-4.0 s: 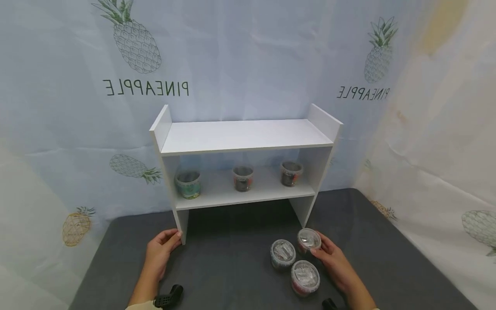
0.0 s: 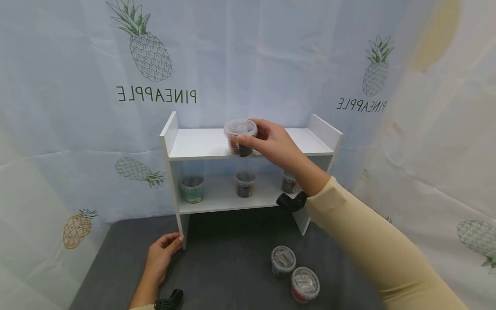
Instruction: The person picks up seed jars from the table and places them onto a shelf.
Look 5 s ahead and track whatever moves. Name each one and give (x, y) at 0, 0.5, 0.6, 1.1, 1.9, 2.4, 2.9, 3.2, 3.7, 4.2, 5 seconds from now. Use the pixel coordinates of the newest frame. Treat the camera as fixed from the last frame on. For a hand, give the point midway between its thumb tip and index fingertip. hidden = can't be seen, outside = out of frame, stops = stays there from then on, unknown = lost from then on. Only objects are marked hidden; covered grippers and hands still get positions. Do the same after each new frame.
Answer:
seed jar with pink and black label: (241, 138) (197, 131) (193, 129) (187, 127) stops
right hand: (239, 132) (191, 127) (187, 126) (181, 124) (180, 123) (180, 124) (183, 125) (183, 124) (183, 124) (212, 126) (302, 255)

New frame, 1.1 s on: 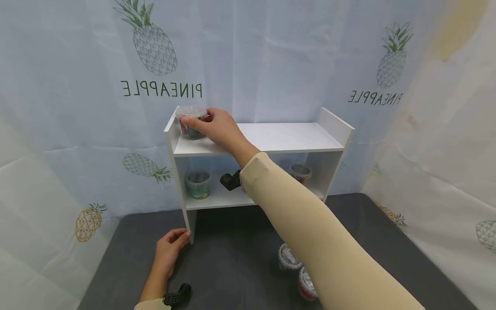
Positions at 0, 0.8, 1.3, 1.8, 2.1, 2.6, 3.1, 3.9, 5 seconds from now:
seed jar with red label: (307, 285) (307, 285) (307, 285) (307, 285) (307, 285) (307, 285) (307, 285) (307, 285) (312, 276)
right hand: (187, 120) (185, 119) (186, 119) (188, 121) (189, 120) (189, 120) (219, 121) (310, 255) (312, 278)

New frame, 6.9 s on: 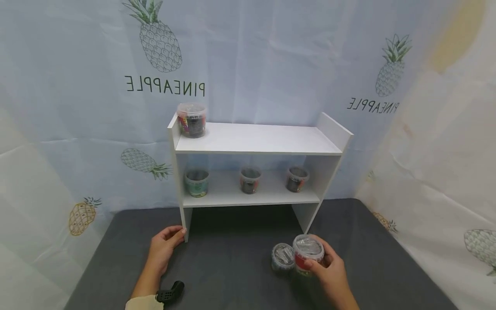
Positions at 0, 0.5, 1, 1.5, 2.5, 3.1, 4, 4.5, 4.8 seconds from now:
seed jar with red label: (308, 254) (298, 184) (274, 140) (259, 129) (255, 123) stops
right hand: (308, 249) (299, 183) (272, 132) (255, 120) (252, 115) (265, 105) (273, 160) (277, 215) (275, 239)

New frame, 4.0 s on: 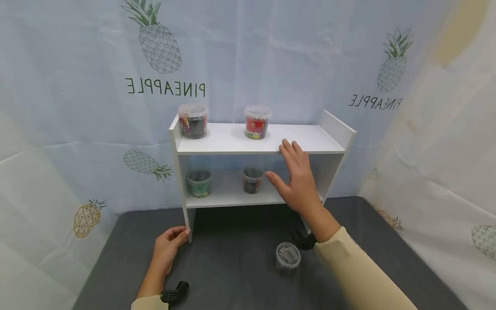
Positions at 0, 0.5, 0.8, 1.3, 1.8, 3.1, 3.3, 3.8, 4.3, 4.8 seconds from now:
seed jar with green and black label: (288, 257) (288, 257) (288, 257) (288, 257) (287, 255) (290, 252) (301, 226) (327, 147) (321, 130) (318, 126)
right hand: (274, 159) (278, 215) (278, 238) (274, 250) (282, 255) (290, 248) (300, 223) (328, 140) (323, 116) (324, 110)

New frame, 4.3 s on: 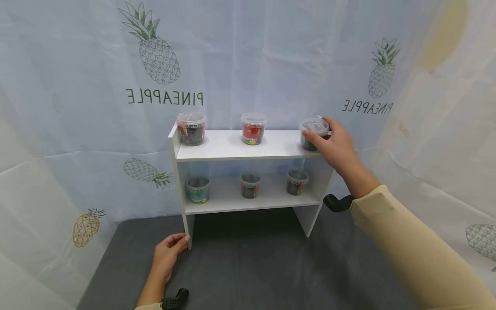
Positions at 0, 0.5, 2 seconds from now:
right hand: (316, 121) (317, 115) (338, 168)

